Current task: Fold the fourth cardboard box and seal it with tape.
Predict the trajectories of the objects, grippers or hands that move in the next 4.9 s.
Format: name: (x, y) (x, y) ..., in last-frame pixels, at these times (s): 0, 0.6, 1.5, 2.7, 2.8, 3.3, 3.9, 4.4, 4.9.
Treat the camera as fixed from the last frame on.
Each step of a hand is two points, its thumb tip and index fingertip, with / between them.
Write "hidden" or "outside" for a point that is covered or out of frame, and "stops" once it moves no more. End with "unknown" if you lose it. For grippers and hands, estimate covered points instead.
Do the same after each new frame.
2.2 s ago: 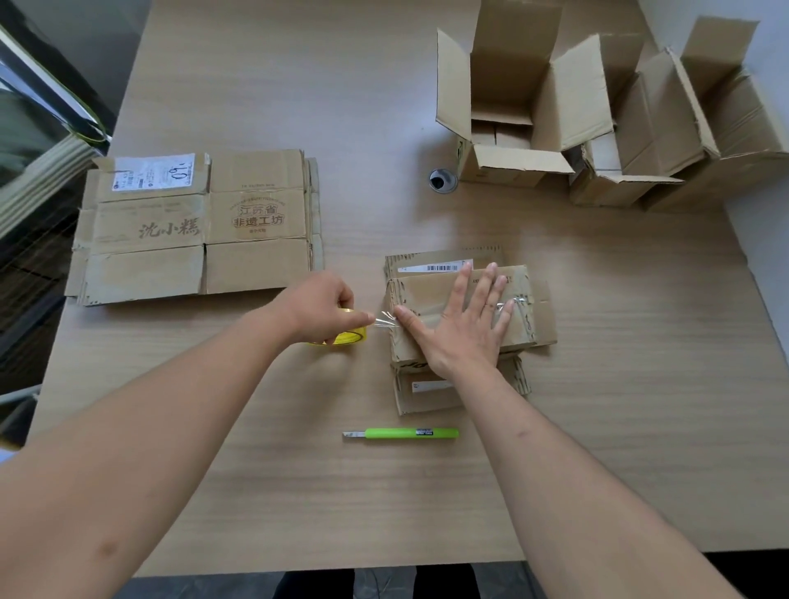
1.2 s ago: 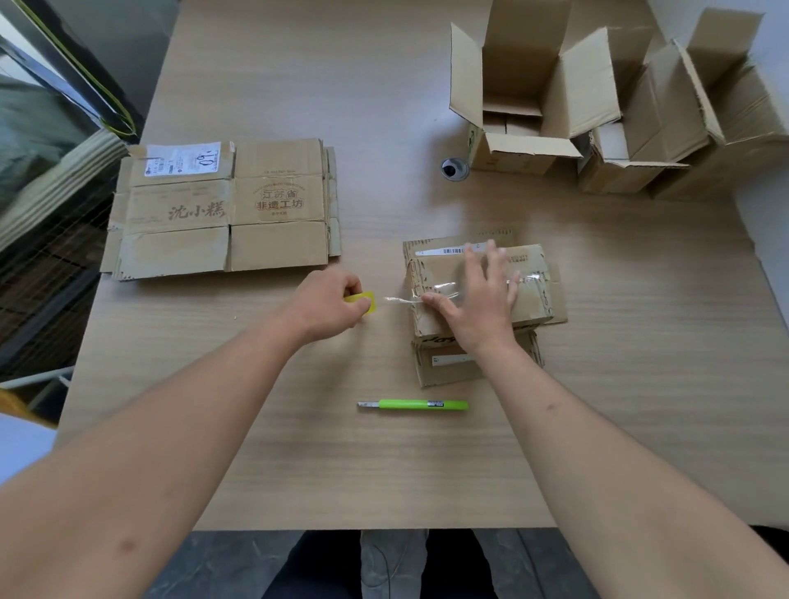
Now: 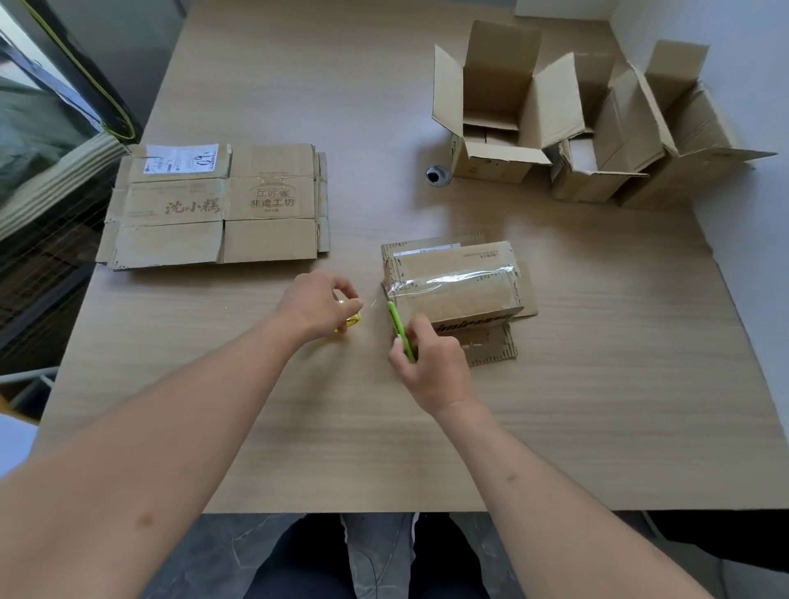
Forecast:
small cardboard box with printed edges: (454, 290) (454, 290) (454, 290) (454, 290) (454, 290) (428, 256) (432, 253) (438, 249) (448, 250)
yellow-core roll of clear tape: (345, 320) (337, 329) (355, 302) (324, 309) (322, 310) (314, 311) (323, 297) (344, 303) (355, 309)
green utility knife: (402, 336) (391, 340) (380, 329) (383, 362) (379, 369) (382, 378) stops
left hand: (359, 300)/(356, 305) (362, 308)/(360, 312) (372, 303)/(367, 304) (336, 284)/(335, 285) (333, 284)/(332, 285) (323, 280)/(321, 281) (335, 267)/(334, 268) (368, 279)/(366, 280) (389, 289)/(383, 289)
right hand: (396, 343)/(408, 344) (384, 348)/(398, 347) (383, 343)/(385, 332) (375, 370)/(396, 357) (373, 379)/(396, 364) (378, 296)/(389, 266) (397, 304)/(397, 273) (389, 281)/(370, 267) (395, 295)/(399, 298)

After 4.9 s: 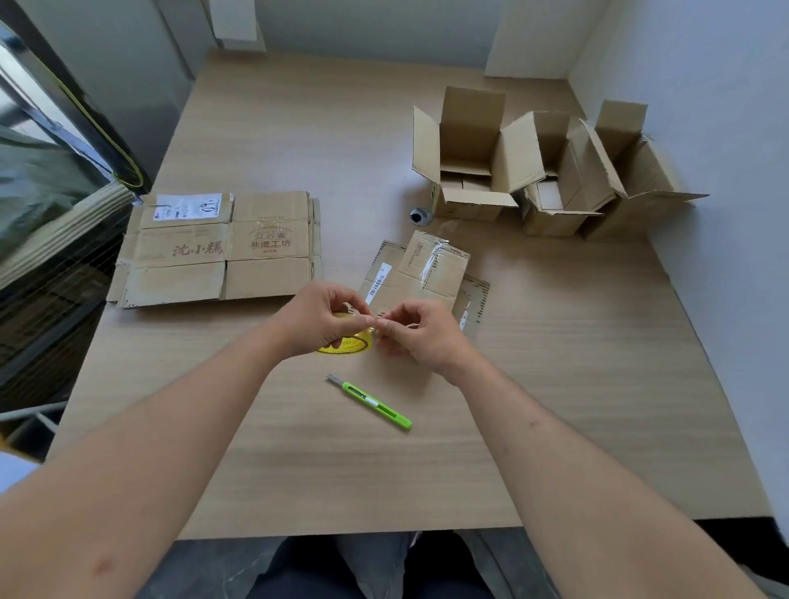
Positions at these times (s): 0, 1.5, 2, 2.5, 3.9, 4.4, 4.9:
small cardboard box with printed edges: (425, 284) (412, 292) (407, 299) (407, 297) (404, 290) (400, 288) (400, 285)
yellow-core roll of clear tape: (344, 338) (364, 330) (357, 342) (356, 336) (363, 335) stops
left hand: (374, 319)/(368, 320) (387, 336)/(386, 308) (374, 345)/(383, 314) (382, 343)/(381, 311) (387, 332)/(385, 308) stops
right hand: (379, 325)/(383, 328) (443, 333)/(442, 334) (448, 338)/(450, 344) (457, 339)/(457, 344) (458, 330)/(464, 328) (437, 342)/(438, 336) (412, 354)/(430, 334)

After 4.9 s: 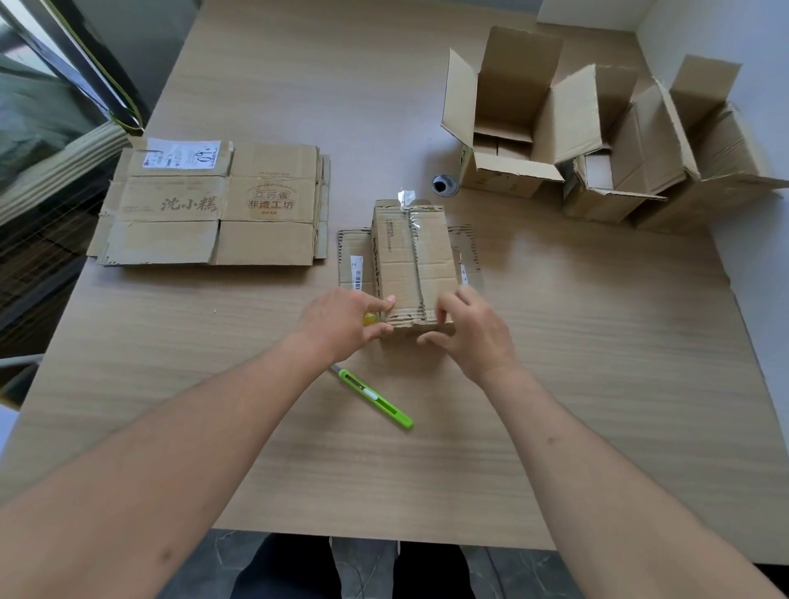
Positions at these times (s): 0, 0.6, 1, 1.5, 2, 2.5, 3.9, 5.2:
small cardboard box with printed edges: (414, 266) (414, 266) (416, 267) (417, 266) (416, 267) (417, 266) (399, 278) (399, 278)
yellow-core roll of clear tape: (367, 320) (351, 325) (334, 317) (321, 326) (311, 324) (320, 320) hidden (307, 327)
green utility knife: (371, 395) (371, 395) (371, 395) (371, 395) (371, 395) (371, 395) (403, 397) (349, 362)
left hand: (394, 320)/(394, 291) (370, 327)/(383, 290) (352, 315)/(332, 313) (344, 315)/(330, 306) (331, 325)/(327, 327) (333, 316)/(326, 322) (339, 330)/(330, 337) (322, 321)/(311, 330)
right hand: (421, 346)/(444, 325) (384, 326)/(413, 327) (381, 319)/(416, 326) (379, 316)/(416, 324) (382, 315)/(415, 322) (384, 316)/(409, 325) (395, 400)/(409, 411) (343, 367)/(356, 370)

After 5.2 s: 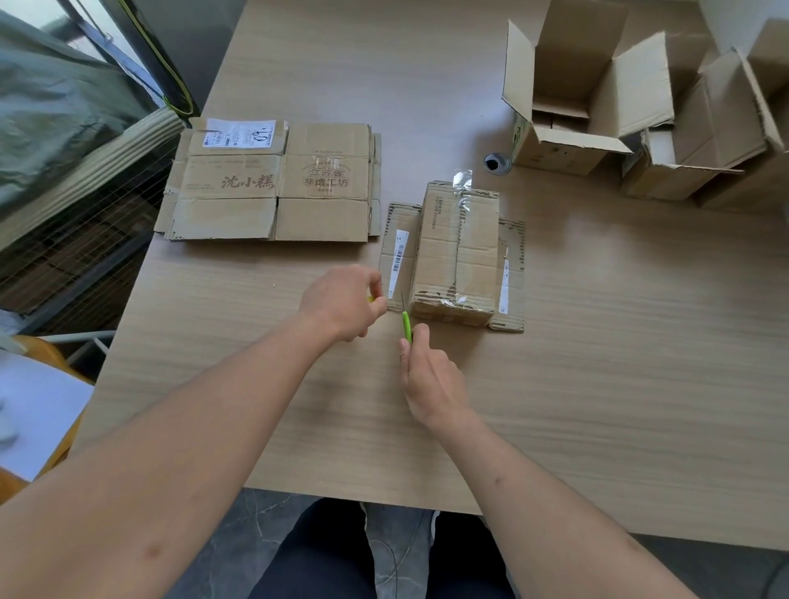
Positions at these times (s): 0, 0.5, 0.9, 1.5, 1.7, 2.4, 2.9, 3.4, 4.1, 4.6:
small cardboard box with printed edges: (455, 256) (455, 256) (455, 256) (455, 247) (459, 246) (488, 257) (508, 274) (521, 280) (510, 261) (496, 266)
yellow-core roll of clear tape: (370, 299) (388, 315) (356, 292) (355, 291) (359, 288) (388, 275) (418, 286) (421, 290) (413, 283) (419, 296)
green utility knife: (408, 336) (405, 335) (399, 344) (404, 371) stops
left hand: (384, 294)/(374, 302) (405, 311)/(402, 314) (376, 285)/(373, 290) (374, 284)/(370, 288) (379, 280)/(375, 285) (407, 267)/(404, 272) (437, 279)/(434, 284) (439, 281)/(436, 286) (431, 273)/(428, 279) (438, 287)/(433, 292)
right hand: (404, 340)/(414, 344) (409, 345)/(412, 339) (395, 351)/(409, 341) (407, 296)/(426, 289) (404, 286)/(435, 276) (480, 324)/(484, 267) (519, 329)/(523, 292) (504, 301)/(518, 296) (472, 315)/(488, 250) (482, 339)/(480, 271)

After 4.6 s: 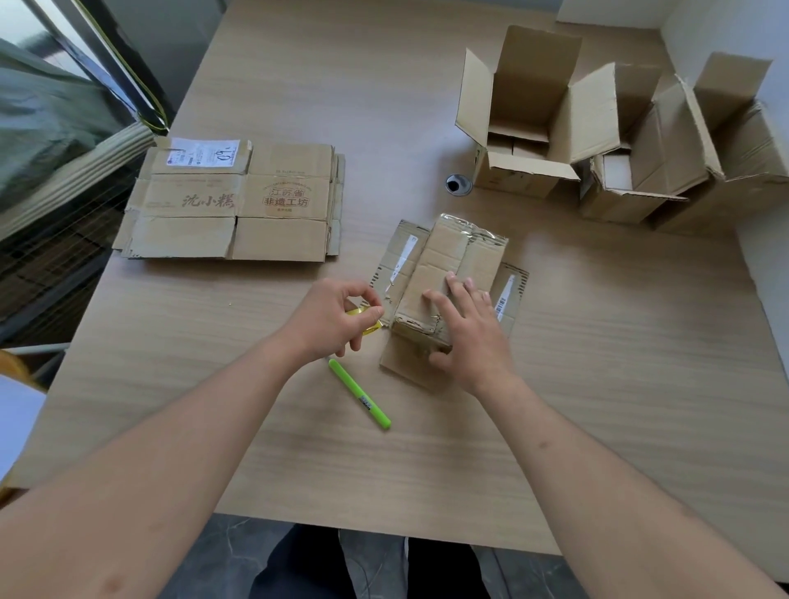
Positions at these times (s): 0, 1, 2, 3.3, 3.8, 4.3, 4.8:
yellow-core roll of clear tape: (362, 319) (373, 380) (386, 354) (372, 326) (369, 319) (372, 318) (379, 319)
left hand: (381, 310)/(377, 315) (417, 357)/(415, 357) (392, 353)/(415, 345) (391, 333)/(414, 294) (395, 322)/(410, 293) (397, 323)/(408, 296) (403, 319)/(413, 291)
right hand: (433, 360)/(431, 293) (423, 358)/(422, 356) (424, 358)/(435, 359) (482, 349)/(485, 330) (508, 340)/(476, 314) (479, 350)/(493, 339) (452, 339)/(473, 336)

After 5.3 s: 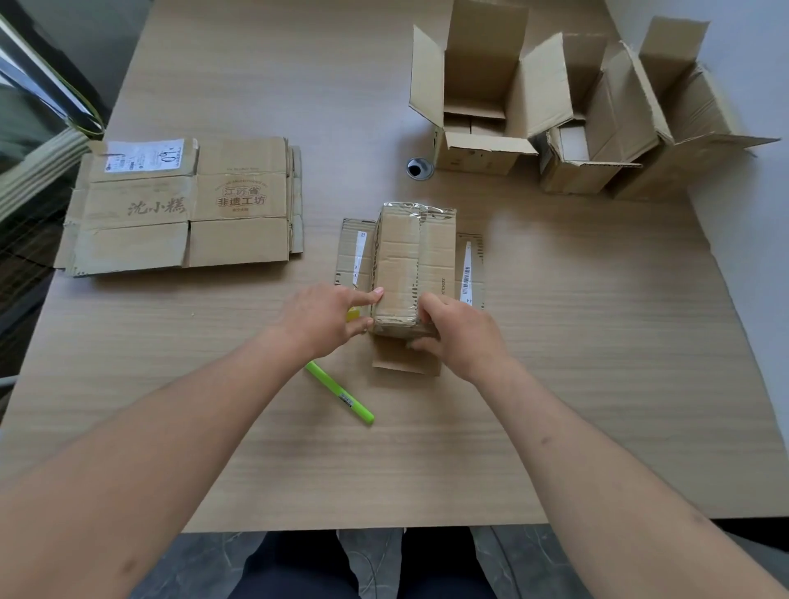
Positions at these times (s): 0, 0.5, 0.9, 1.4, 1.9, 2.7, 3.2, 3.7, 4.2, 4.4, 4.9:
yellow-core roll of clear tape: (353, 315) (354, 316) (339, 313) (319, 307) (310, 309) (315, 311) (310, 309) (313, 302) (322, 306) (326, 313) (320, 317)
green utility knife: (337, 389) (337, 389) (337, 389) (337, 389) (337, 389) (337, 389) (353, 391) (383, 369) (366, 356) (367, 353) (354, 337)
left hand: (375, 312)/(384, 283) (379, 312)/(387, 281) (356, 312)/(369, 284) (327, 305)/(332, 298) (333, 299)/(329, 297) (330, 307)/(338, 296) (324, 303)/(331, 292) (324, 300)/(332, 296) (339, 310)/(332, 312) (345, 310)/(337, 313) (340, 322)/(339, 324)
right hand: (412, 343)/(433, 322) (383, 327)/(414, 323) (379, 320)/(427, 323) (379, 317)/(425, 323) (379, 317)/(423, 322) (354, 349)/(373, 346) (350, 406)/(364, 396) (377, 388)/(391, 388) (360, 365)/(369, 373) (363, 359)/(372, 365) (364, 358)/(365, 359)

